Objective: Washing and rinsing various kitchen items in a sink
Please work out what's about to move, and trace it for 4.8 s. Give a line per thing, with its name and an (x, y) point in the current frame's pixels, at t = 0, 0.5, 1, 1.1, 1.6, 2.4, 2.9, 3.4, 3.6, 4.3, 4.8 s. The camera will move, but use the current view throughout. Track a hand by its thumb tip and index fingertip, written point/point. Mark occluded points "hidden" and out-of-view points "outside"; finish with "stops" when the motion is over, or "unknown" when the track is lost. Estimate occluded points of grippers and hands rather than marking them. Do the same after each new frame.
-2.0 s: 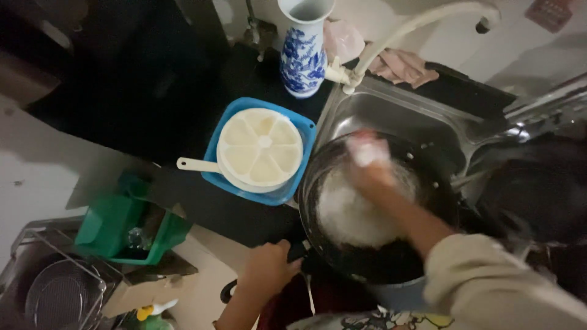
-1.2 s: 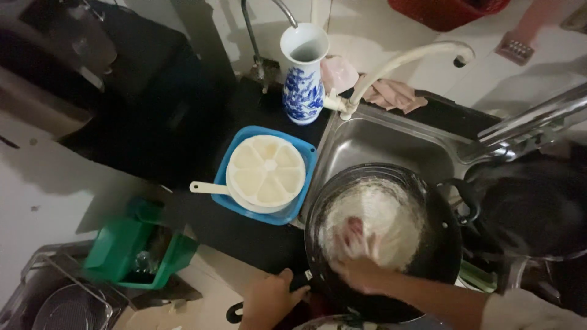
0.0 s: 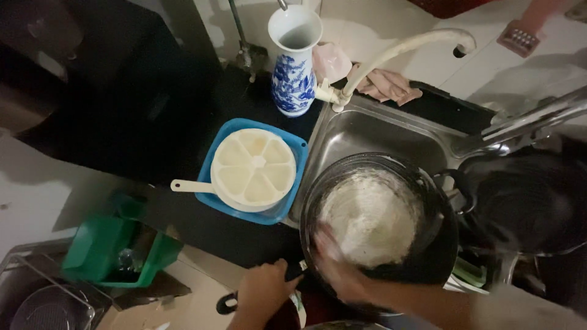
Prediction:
black wok with handle: (379, 231) (376, 224) (376, 223) (375, 221) (375, 212) (368, 208) (374, 203) (379, 198) (384, 197) (375, 197) (388, 190)
red scrubbing cloth: (325, 240) (393, 246) (409, 197) (377, 228) (354, 224) (339, 161) (377, 247) (574, 167) (558, 141) (420, 184) (396, 183)
chrome faucet: (525, 119) (525, 119) (525, 119) (525, 119) (525, 119) (525, 119) (525, 119) (525, 119) (537, 108) outside outside
left hand: (300, 281)/(279, 278) (302, 276)/(281, 273) (301, 278)/(281, 277) (300, 275)/(280, 273) (310, 269)/(286, 270) (306, 272)/(286, 276) (316, 258)/(289, 262) (327, 253)/(303, 260) (333, 243)/(314, 243) (322, 232)/(311, 225) (371, 185)/(364, 187)
right hand: (324, 259)/(322, 231) (391, 252)/(391, 247) (374, 229)/(371, 206) (348, 256)/(338, 248) (329, 247)/(330, 234) (326, 188)/(329, 183) (368, 262)/(375, 262) (537, 154)/(555, 163) (546, 141)/(554, 137) (422, 168)/(416, 166) (408, 171)/(397, 171)

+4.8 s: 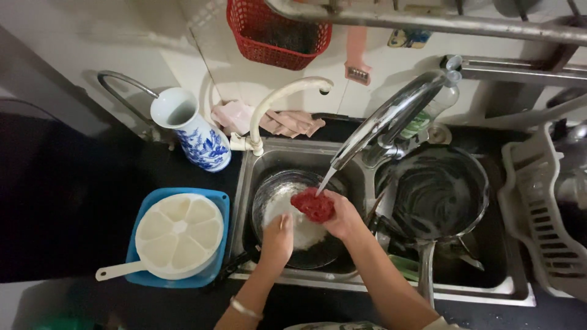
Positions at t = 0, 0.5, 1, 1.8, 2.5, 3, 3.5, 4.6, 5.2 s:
red scrubbing cloth: (313, 204) (317, 193) (323, 185) (334, 170) (300, 96) (269, 30) stops
round white divided tray: (180, 232) (180, 232) (180, 232) (180, 232) (180, 232) (180, 232) (184, 231) (320, 201) (325, 206)
chrome faucet: (390, 115) (390, 115) (390, 115) (390, 115) (390, 115) (390, 115) (390, 115) (391, 102) (389, 107)
left hand: (289, 214)/(290, 216) (319, 170)/(323, 185) (329, 162)/(333, 179) (336, 174)/(342, 163) (291, 11)/outside (343, 165)/(334, 162) (169, 235)/(148, 229) (287, 205)/(288, 185) (300, 215)/(293, 203)
right hand: (322, 190)/(314, 192) (321, 182)/(323, 183) (323, 185)/(324, 170) (323, 144)/(317, 155) (320, 154)/(321, 176) (329, 172)/(326, 174) (327, 181)/(345, 158) (324, 136)/(315, 150) (340, 193)/(355, 193)

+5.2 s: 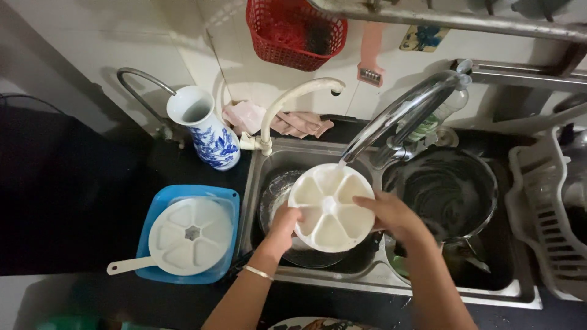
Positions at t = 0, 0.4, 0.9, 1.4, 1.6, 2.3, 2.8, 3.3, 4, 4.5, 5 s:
round white divided tray: (331, 207) (318, 194) (327, 193) (320, 200) (311, 203) (334, 187) (337, 221) (344, 203) (362, 202) (351, 178) (336, 175)
left hand: (307, 216)/(299, 204) (282, 187)/(305, 186) (302, 176)/(314, 183) (281, 197)/(292, 208) (281, 202)/(283, 208) (322, 177)/(307, 184) (303, 202)/(295, 204) (309, 187)/(306, 194) (343, 164)/(334, 194) (333, 188)/(319, 185) (319, 195)/(310, 180)
right hand: (348, 194)/(362, 194) (334, 202)/(330, 183) (336, 189)/(334, 176) (351, 187)/(335, 194) (340, 190)/(331, 192) (323, 220)/(313, 205) (369, 196)/(371, 194) (375, 196)/(377, 193) (397, 196)/(395, 182) (391, 183)/(390, 174) (371, 186)/(377, 175)

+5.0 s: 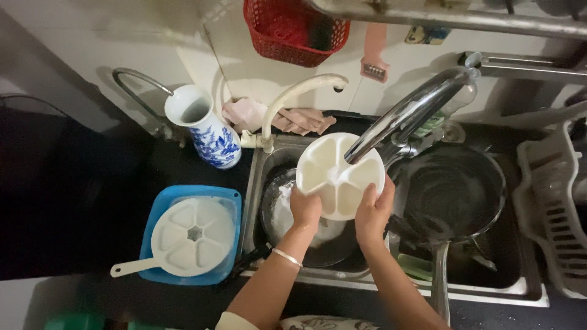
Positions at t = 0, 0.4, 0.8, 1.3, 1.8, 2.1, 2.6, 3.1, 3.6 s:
round white divided tray: (339, 175) (345, 165) (313, 155) (320, 170) (313, 169) (310, 182) (312, 192) (315, 190) (326, 186)
left hand: (322, 196)/(313, 180) (341, 198)/(322, 182) (302, 174)/(300, 180) (314, 200)/(299, 183) (307, 200)/(288, 189) (300, 204)/(285, 198) (301, 217)/(290, 204) (303, 210)/(291, 201) (306, 170)/(329, 179)
right hand: (375, 186)/(381, 175) (384, 184)/(386, 177) (337, 176)/(356, 163) (327, 188)/(361, 158) (325, 186)/(350, 166) (317, 196)/(342, 167) (329, 197)/(332, 201) (325, 201)/(334, 201) (323, 208)/(322, 189)

